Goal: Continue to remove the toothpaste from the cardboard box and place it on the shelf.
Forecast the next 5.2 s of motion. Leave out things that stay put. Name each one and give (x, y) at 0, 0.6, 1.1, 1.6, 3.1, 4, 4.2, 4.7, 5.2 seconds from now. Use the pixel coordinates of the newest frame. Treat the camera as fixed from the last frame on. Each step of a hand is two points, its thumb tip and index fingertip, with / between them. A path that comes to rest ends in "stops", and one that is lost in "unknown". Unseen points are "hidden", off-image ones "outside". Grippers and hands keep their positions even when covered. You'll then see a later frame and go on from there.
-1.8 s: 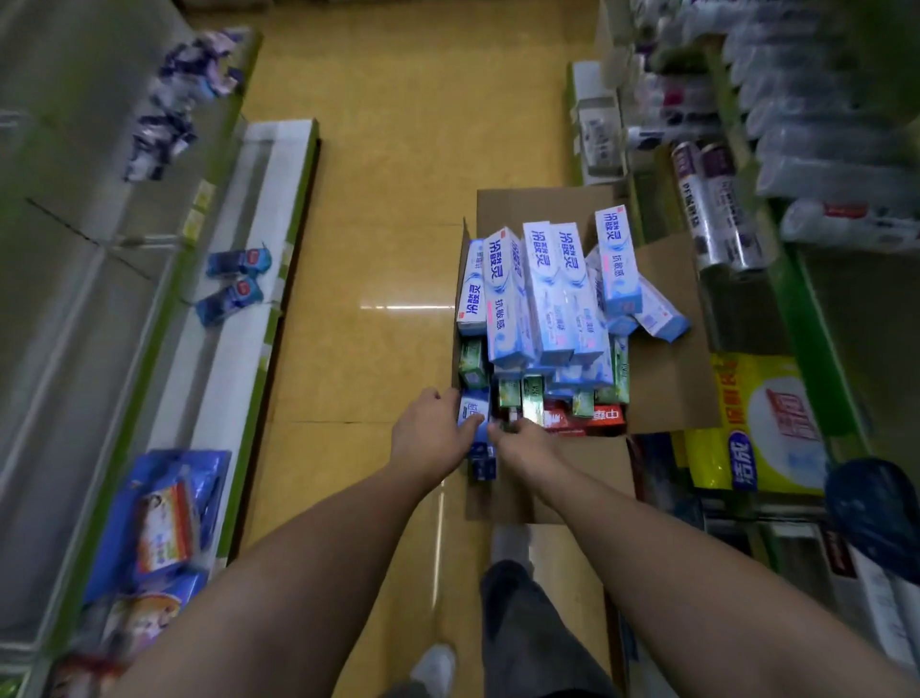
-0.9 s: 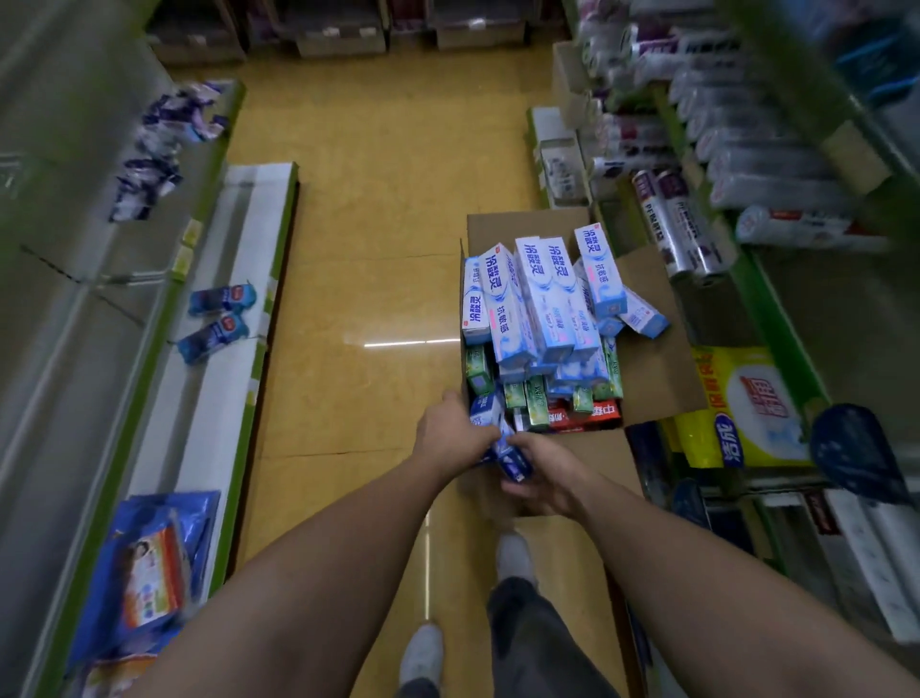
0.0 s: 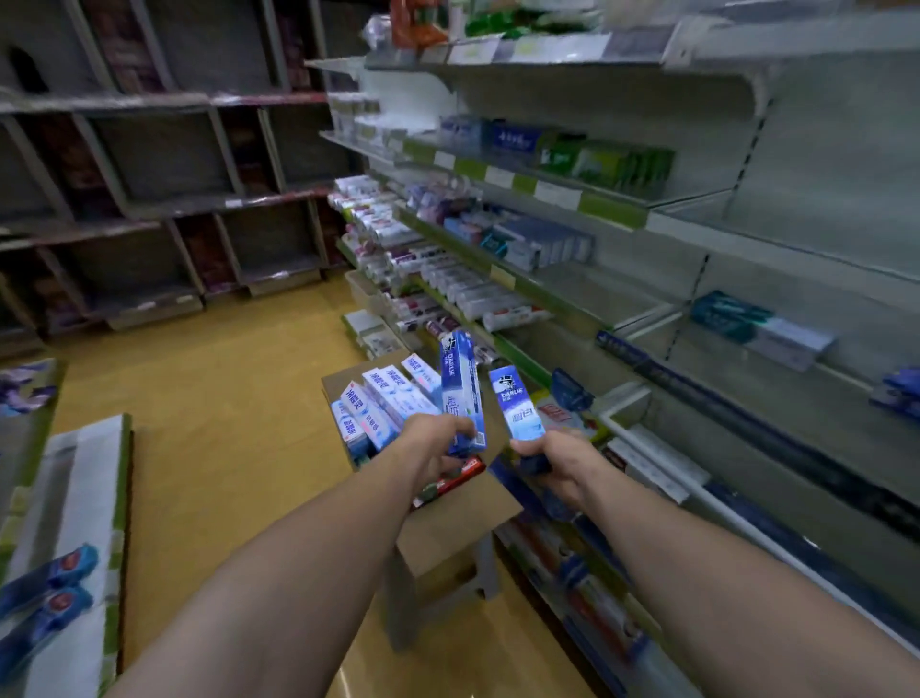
blue Darlie toothpaste box: (460, 390) (640, 414) (773, 412) outside outside outside stops
blue Darlie toothpaste box: (517, 412) (770, 403) outside outside outside outside outside outside outside
left hand: (477, 438)/(462, 424) (649, 455)/(612, 430) (760, 444)/(730, 414) (898, 453)/(881, 440) outside outside/(902, 387) outside outside outside
right hand: (508, 454)/(511, 437) (740, 479)/(755, 433) outside outside outside outside outside outside outside

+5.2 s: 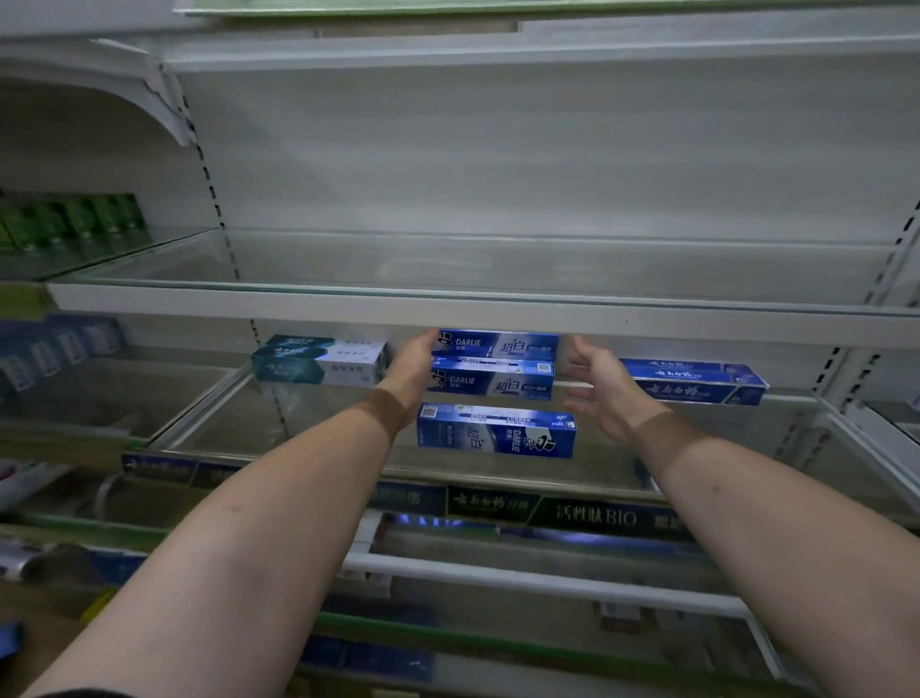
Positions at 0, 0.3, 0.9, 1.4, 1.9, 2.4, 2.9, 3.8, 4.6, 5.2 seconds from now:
blue Darlie toothpaste box: (496, 432) (496, 432) (505, 425) (504, 442) (496, 458) (438, 449) (472, 450) (496, 353) (489, 354) (485, 356)
left hand: (443, 334)/(456, 357) (450, 378)/(439, 397) (469, 460)/(446, 395) (473, 420)/(431, 429) (502, 483)/(458, 427) (457, 437)/(447, 441) (411, 438)/(392, 433) (449, 349)/(444, 336) (437, 344)/(432, 341) (352, 421)/(318, 376)
right hand: (573, 343)/(567, 357) (542, 394)/(550, 403) (554, 412)/(563, 404) (595, 404)/(579, 443) (561, 402)/(567, 443) (464, 498)/(478, 512) (534, 489)/(556, 457) (555, 371)/(548, 339) (539, 366)/(547, 360) (421, 448)/(468, 389)

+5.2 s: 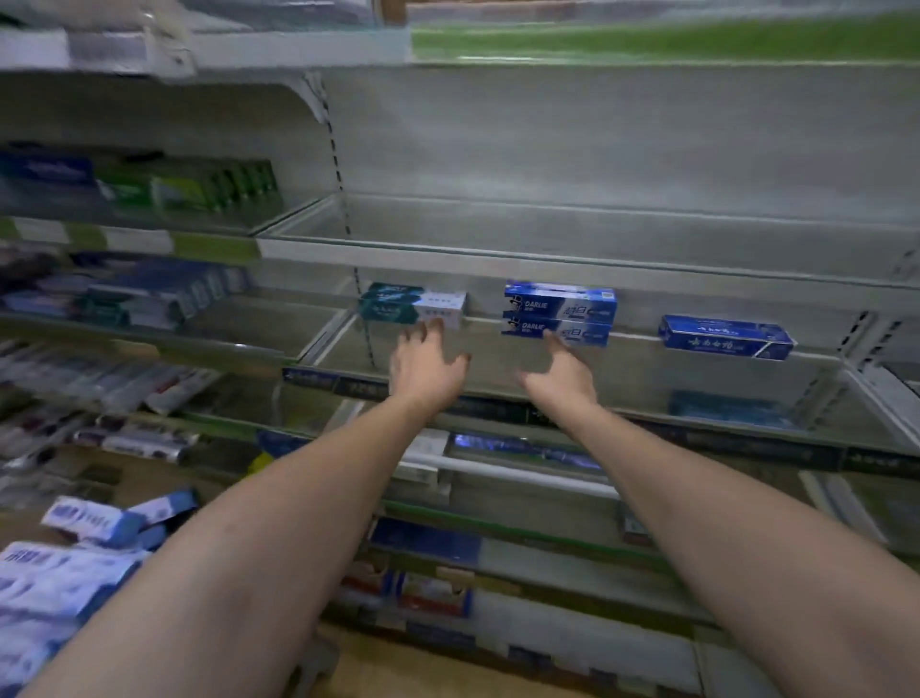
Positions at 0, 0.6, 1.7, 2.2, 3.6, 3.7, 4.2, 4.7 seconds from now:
white and light blue toothpaste box: hidden (28, 593) (28, 593) (27, 595) outside outside outside (56, 278)
white and light blue toothpaste box: hidden (69, 566) (69, 566) (65, 570) (47, 525) (28, 502) outside (149, 257)
left hand: (465, 349)/(436, 315) (200, 502)/(153, 468) (3, 618)/outside (37, 622)/outside outside outside outside (73, 316)/(38, 289)
right hand: (517, 371)/(549, 330) (240, 509)/(266, 441) (59, 574)/(86, 547) (78, 583)/(99, 573) (57, 542)/(78, 540) (44, 519)/(59, 519) outside/(17, 407) (179, 295)/(194, 311)

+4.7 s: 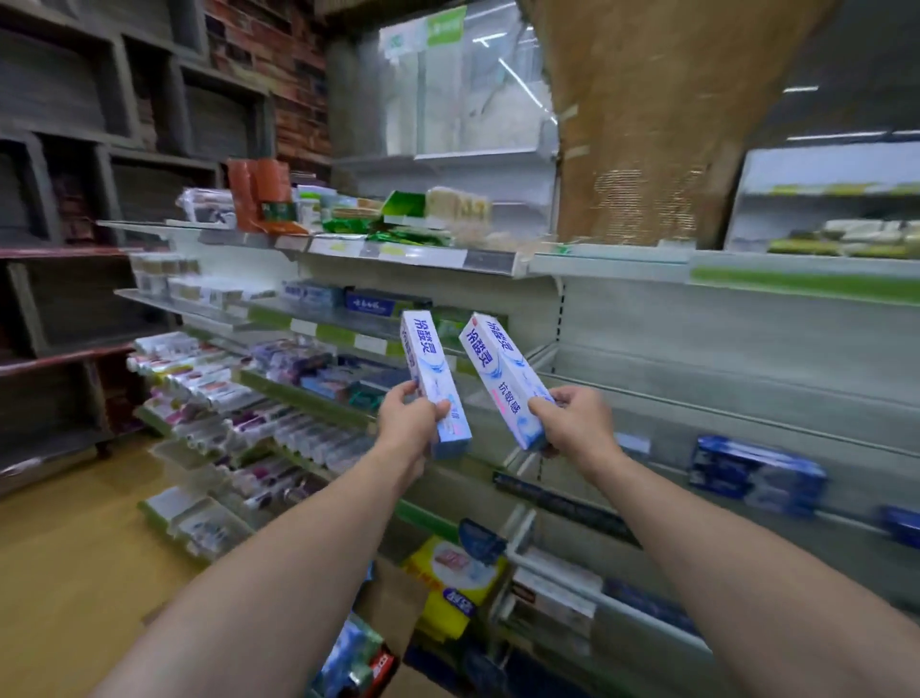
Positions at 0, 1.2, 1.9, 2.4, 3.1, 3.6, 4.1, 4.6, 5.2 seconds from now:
white and light blue toothpaste box: (434, 381) (638, 376) (615, 358) (619, 354) (627, 345) (628, 330) stops
white and light blue toothpaste box: (507, 380) (775, 390) (708, 370) (749, 374) (739, 382) (636, 356) (626, 350) (624, 349) (623, 343)
left hand: (448, 407)/(424, 386) (668, 369)/(642, 367) (633, 351)/(610, 343) (642, 344)/(623, 344) (633, 324)/(625, 337) (611, 346)/(590, 330) (582, 342)/(578, 329) (577, 342)/(571, 330) (594, 334)/(573, 319)
right hand: (533, 407)/(529, 418) (811, 400)/(815, 424) (749, 365)/(756, 363) (813, 378)/(818, 373) (818, 386)/(813, 372) (669, 363)/(690, 355) (667, 361)/(679, 362) (662, 357)/(678, 359) (633, 353)/(665, 335)

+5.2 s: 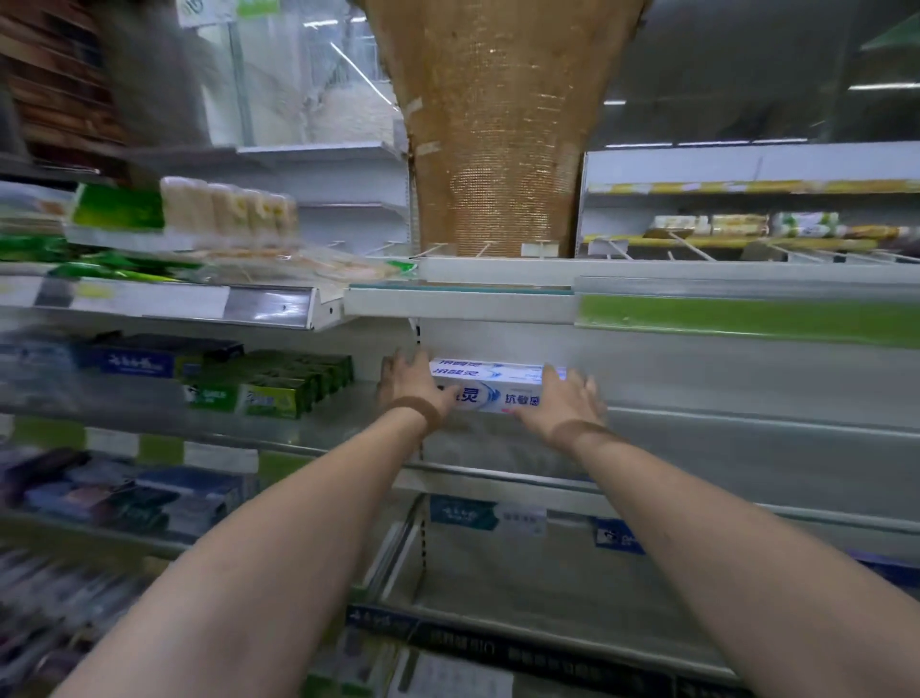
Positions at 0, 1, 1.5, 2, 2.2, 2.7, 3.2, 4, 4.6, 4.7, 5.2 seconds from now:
white and light blue toothpaste box: hidden outside outside outside outside outside outside outside (287, 579) (366, 559) (495, 515)
white and light blue toothpaste box: hidden outside outside outside outside outside outside outside (403, 447) (464, 440) (586, 412)
left hand: (457, 382)/(428, 362) outside outside outside outside outside outside outside (327, 523)/(273, 491) (399, 514)/(345, 482) (491, 456)/(463, 450)
right hand: (510, 405)/(544, 372) outside outside outside outside outside outside outside (430, 559)/(434, 492) (506, 551)/(502, 489) (647, 505)/(640, 464)

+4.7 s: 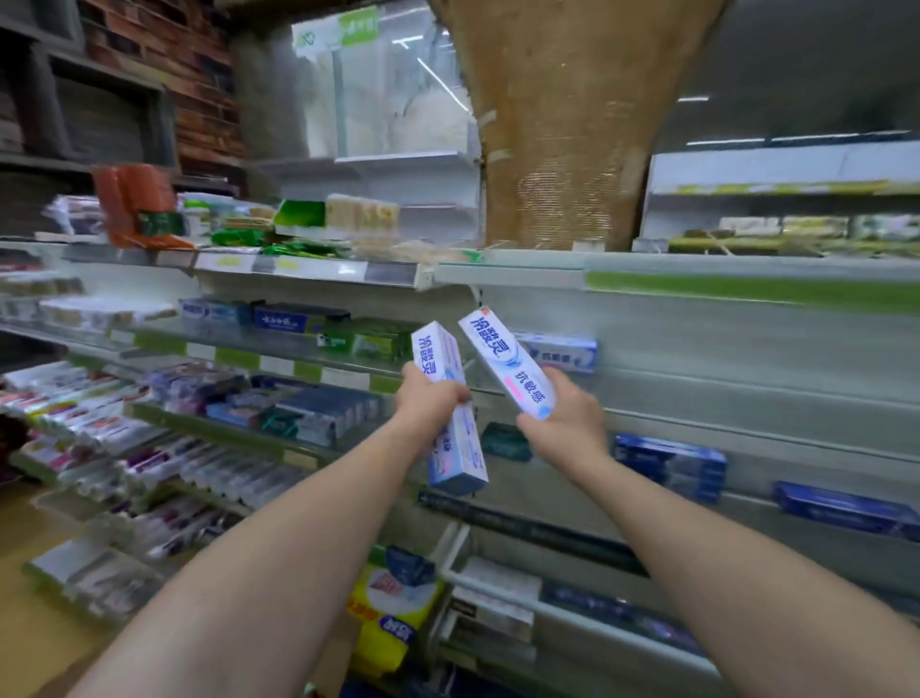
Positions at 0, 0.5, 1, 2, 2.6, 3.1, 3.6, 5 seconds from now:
white and light blue toothpaste box: (448, 407) (520, 400) (512, 373) (530, 375) (528, 372) (533, 358) stops
white and light blue toothpaste box: (509, 363) (593, 352) (568, 326) (545, 321) stops
left hand: (466, 394)/(435, 377) (524, 370)/(508, 371) (503, 354)/(488, 348) (497, 346)/(487, 345) (505, 353)/(488, 344) (511, 345)/(482, 343) (508, 354)/(488, 337) (502, 313)/(503, 317)
right hand: (528, 418)/(529, 386) (624, 406)/(623, 382) (589, 363)/(589, 330) (576, 329)/(593, 314) (556, 332)/(575, 360) (582, 369)/(598, 358) (587, 367)/(589, 367) (588, 337)/(598, 324)

